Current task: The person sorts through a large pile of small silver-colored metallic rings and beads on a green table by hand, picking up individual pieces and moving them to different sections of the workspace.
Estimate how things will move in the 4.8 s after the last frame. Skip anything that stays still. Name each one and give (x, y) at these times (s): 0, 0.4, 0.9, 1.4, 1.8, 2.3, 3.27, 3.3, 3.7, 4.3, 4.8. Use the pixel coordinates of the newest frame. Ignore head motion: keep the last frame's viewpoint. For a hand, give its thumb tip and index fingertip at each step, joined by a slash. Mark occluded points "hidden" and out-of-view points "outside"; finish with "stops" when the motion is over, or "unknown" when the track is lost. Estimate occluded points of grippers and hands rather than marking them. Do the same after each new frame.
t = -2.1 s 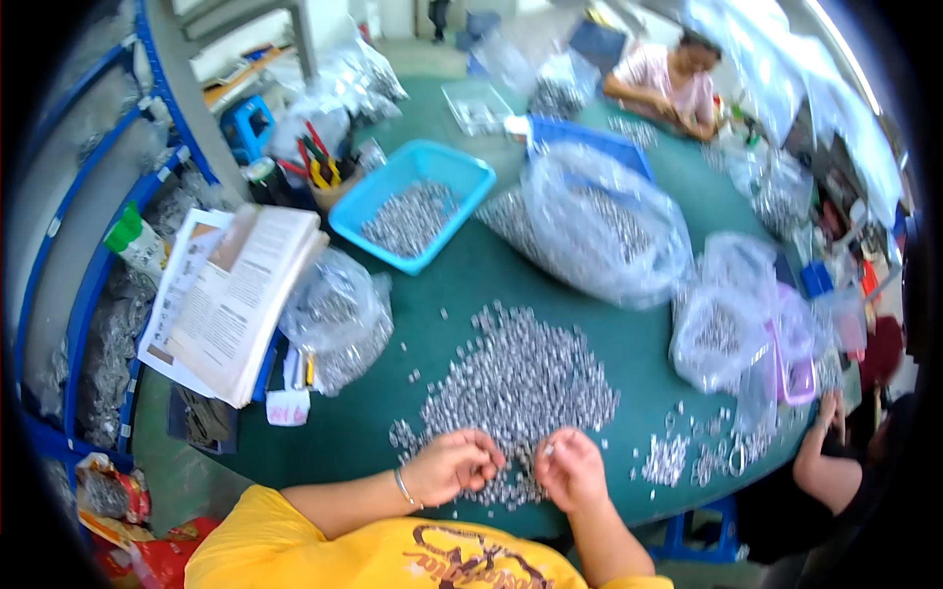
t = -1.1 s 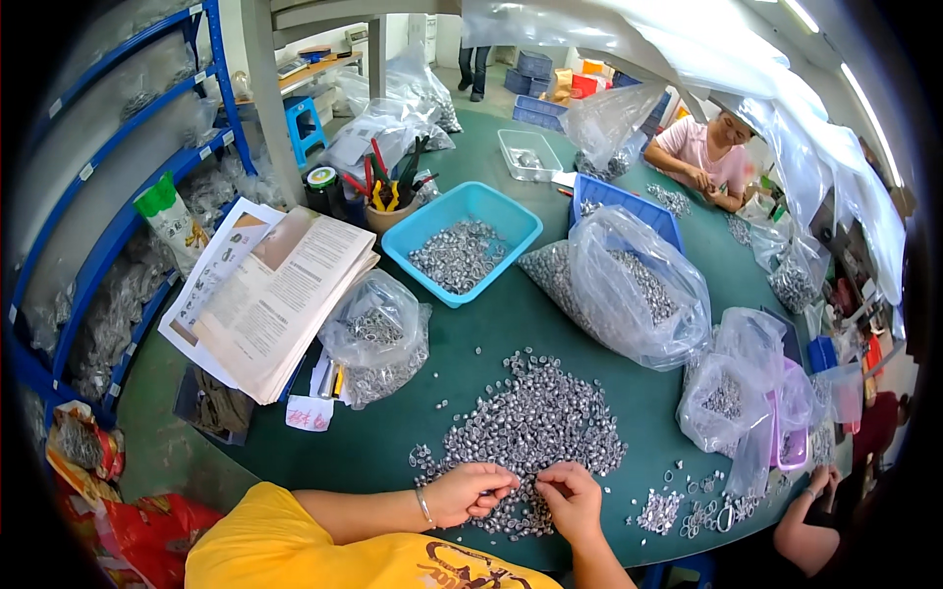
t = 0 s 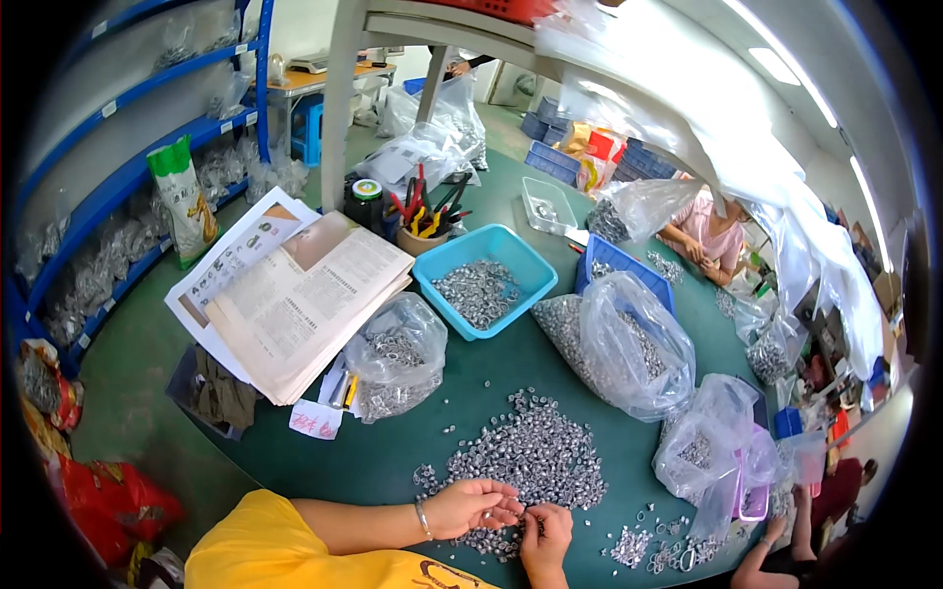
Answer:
left hand: (501, 496)/(515, 494) (507, 483)/(513, 498) (521, 480)/(533, 489) (543, 493)/(559, 484) (555, 497)/(563, 494) (529, 490)/(528, 506) (472, 462)/(483, 476) (471, 459)/(480, 474) (476, 461)/(480, 473) (475, 464)/(484, 473) (477, 470)/(484, 477)
right hand: (532, 516)/(533, 514) (536, 509)/(536, 505) (546, 505)/(543, 502) (557, 500)/(558, 497) (570, 508)/(573, 501) (545, 508)/(544, 504) (503, 510)/(511, 498) (500, 507)/(509, 495) (498, 504)/(508, 493) (537, 494)/(541, 490) (538, 501)/(543, 498)

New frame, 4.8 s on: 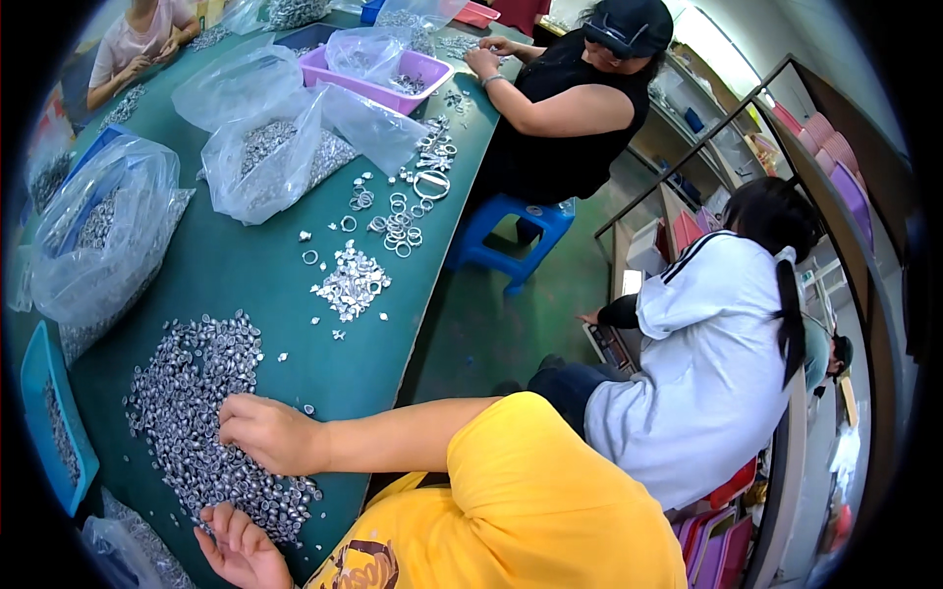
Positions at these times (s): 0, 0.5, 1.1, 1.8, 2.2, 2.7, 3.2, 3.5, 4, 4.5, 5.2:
handful of silver metal caps: hidden hidden hidden (266, 520) (296, 517) stops
left hand: (198, 534)/(206, 522) (197, 535)/(204, 520) (232, 519)/(223, 504) (253, 515)/(247, 498) (271, 507)/(291, 485) (281, 507)/(295, 497) (279, 507)/(292, 497) (276, 503)/(286, 496) (276, 503)/(283, 495) unknown
right hand: (239, 440)/(230, 439) (239, 439)/(229, 436) (243, 440)/(230, 429) (258, 432)/(239, 410) (276, 470)/(259, 463) (276, 444)/(261, 441) (274, 438)/(261, 438) (271, 418)/(265, 414) (260, 436)/(250, 429) (255, 411)/(244, 417) (248, 433)/(239, 430)

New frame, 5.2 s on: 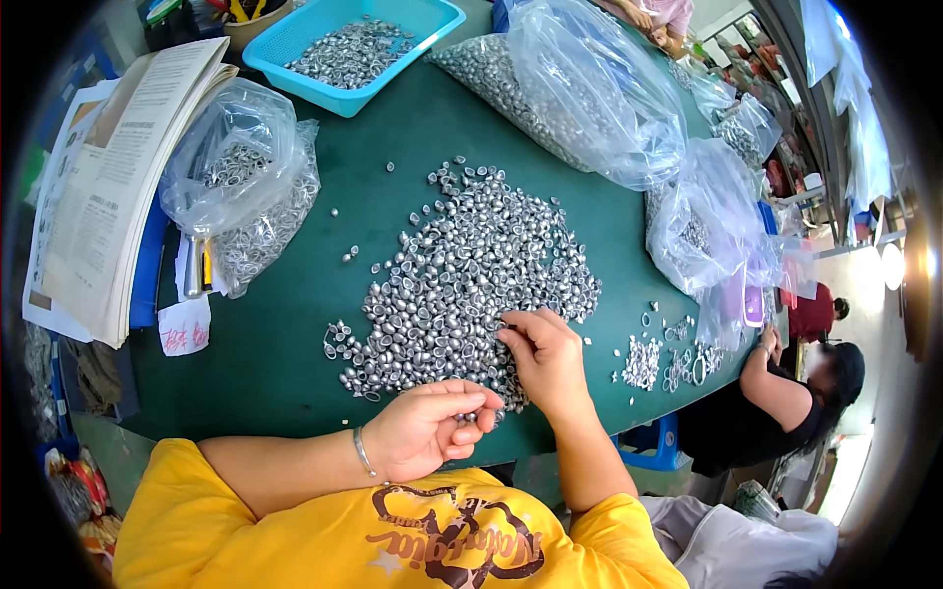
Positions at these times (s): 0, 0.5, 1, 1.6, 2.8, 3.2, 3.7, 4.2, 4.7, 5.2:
right hand: (511, 331)/(512, 322) (516, 348)/(528, 341) (526, 354)/(537, 339) (527, 341)/(529, 335) (557, 337)/(542, 323) (569, 335)/(561, 329) (555, 340)/(547, 335) (486, 397)/(483, 389) (491, 298)/(493, 290) (491, 305)/(490, 292)

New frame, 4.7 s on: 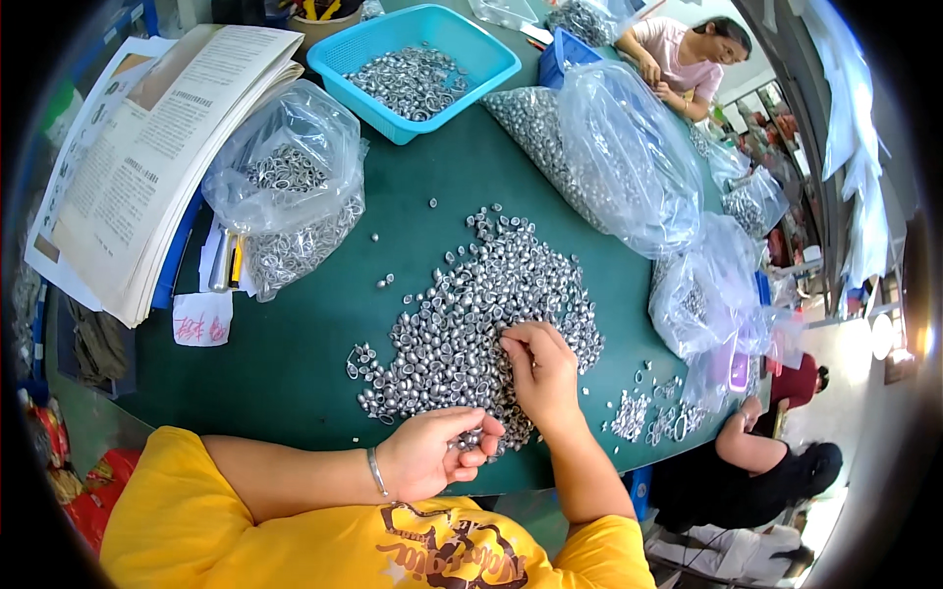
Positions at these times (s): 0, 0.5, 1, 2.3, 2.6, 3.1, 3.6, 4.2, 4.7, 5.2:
handful of silver metal caps: (469, 440) (469, 437) (466, 445) (468, 462) (467, 460) (465, 457) (463, 456) (464, 451) (468, 445) (456, 417)
small silver metal cap: hidden hidden hidden hidden hidden hidden hidden hidden (504, 369) (491, 411)
left hand: (478, 412)/(496, 432) (478, 412)/(497, 429) (479, 433)/(498, 431) (480, 448)/(498, 445) unknown
right hand: (509, 341)/(512, 334) (509, 347)/(510, 336) (505, 354)/(506, 347) (524, 324)/(525, 317) (508, 328)/(512, 319) (518, 343)/(516, 331) (512, 352)/(511, 341) (505, 355)/(506, 342) (507, 376)/(510, 360) (497, 419)/(495, 401)

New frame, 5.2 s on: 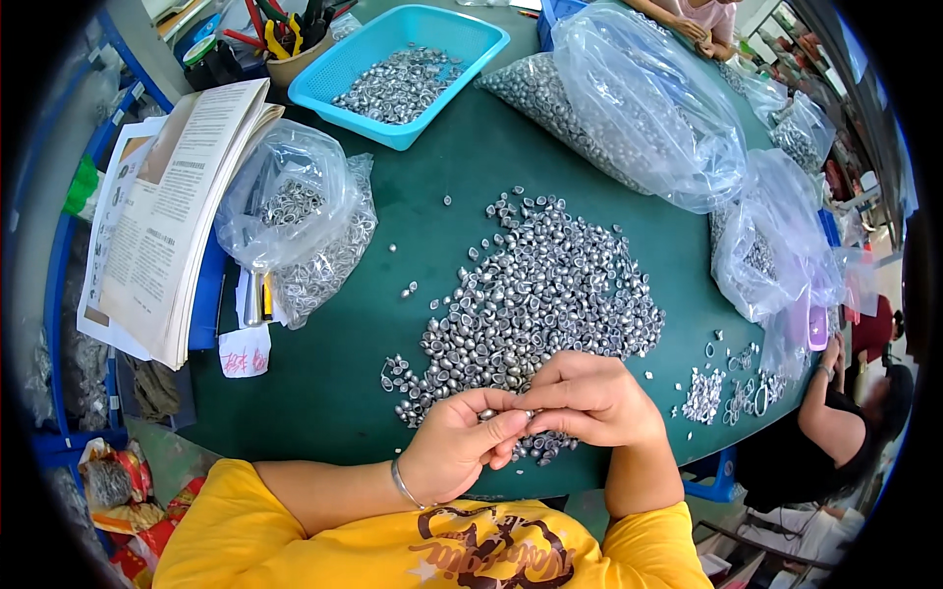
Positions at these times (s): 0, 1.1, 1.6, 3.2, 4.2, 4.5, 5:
small silver metal cap: (528, 414) (529, 398) (557, 378) hidden hidden hidden hidden
left hand: (513, 412)/(525, 408) (506, 407)/(512, 406) (500, 396)/(506, 412) (510, 394)/(531, 400) (511, 402)/(535, 409) stops
right hand: (536, 421)/(531, 402) (535, 407)/(532, 389) (564, 381)/(557, 363) (537, 406)/(532, 404) (543, 296)/(544, 289) (539, 302)/(538, 296) (557, 290)/(558, 283)

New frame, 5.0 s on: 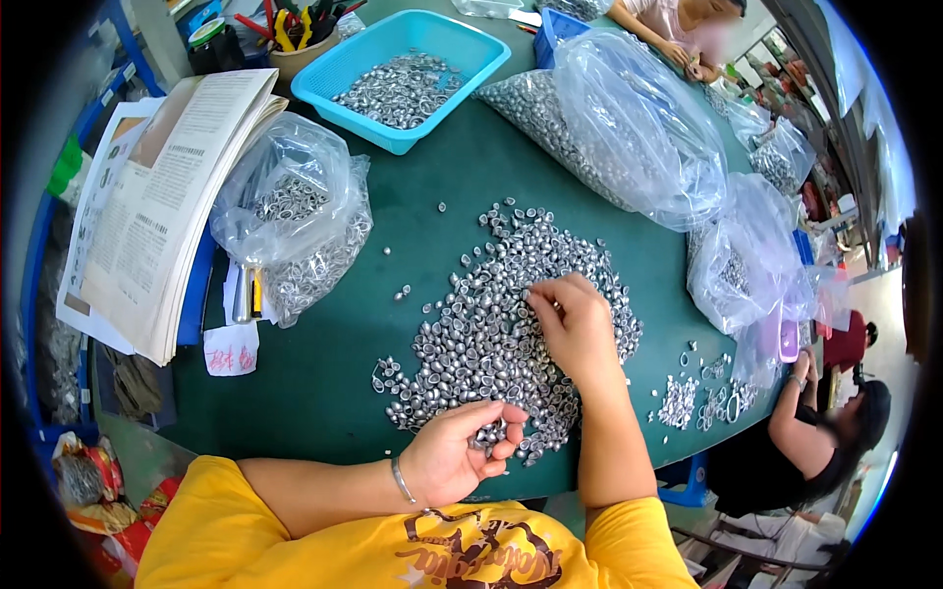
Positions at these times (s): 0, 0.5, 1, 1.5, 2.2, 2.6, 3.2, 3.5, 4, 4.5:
right hand: (542, 298)/(542, 291) (526, 301)/(524, 292) (542, 326)/(526, 308) (529, 319)/(531, 313) (522, 343)/(520, 332) (541, 304)/(533, 290) (501, 303)/(495, 292) (485, 302)/(481, 292) (545, 309)/(526, 298) (537, 329)/(535, 320)

